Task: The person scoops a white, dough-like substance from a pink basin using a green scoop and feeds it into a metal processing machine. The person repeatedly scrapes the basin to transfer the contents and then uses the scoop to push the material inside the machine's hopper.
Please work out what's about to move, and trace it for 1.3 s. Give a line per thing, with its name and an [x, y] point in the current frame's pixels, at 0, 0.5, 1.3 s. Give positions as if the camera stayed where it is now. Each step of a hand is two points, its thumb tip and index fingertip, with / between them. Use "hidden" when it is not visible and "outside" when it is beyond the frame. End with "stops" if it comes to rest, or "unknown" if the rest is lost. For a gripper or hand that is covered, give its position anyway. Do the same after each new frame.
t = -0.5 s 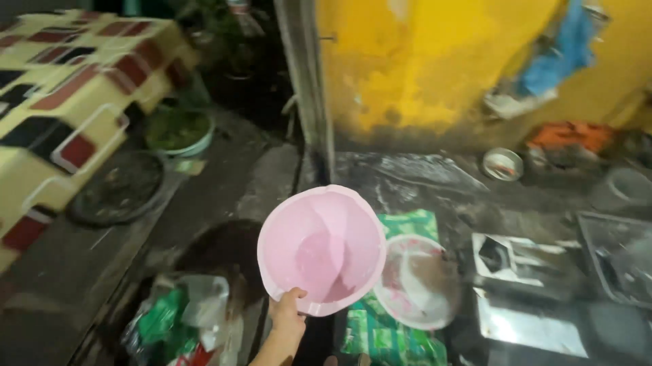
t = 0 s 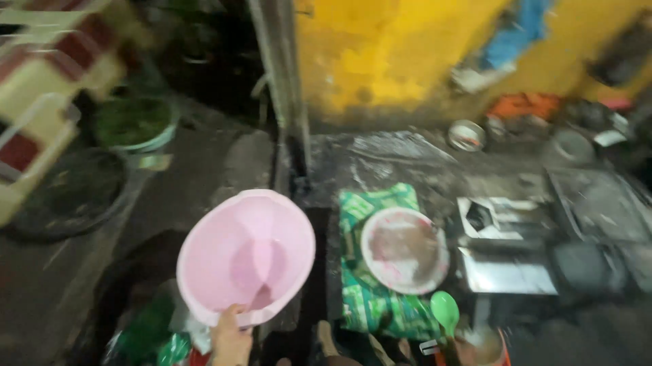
pink plastic basin: [247, 258] [275, 247] [287, 253]
green plastic scoop: [445, 312] outside outside
left hand: [245, 312]/[243, 305] [260, 298]/[250, 288] [265, 306]/[264, 290]
right hand: [448, 335]/[438, 352] outside outside

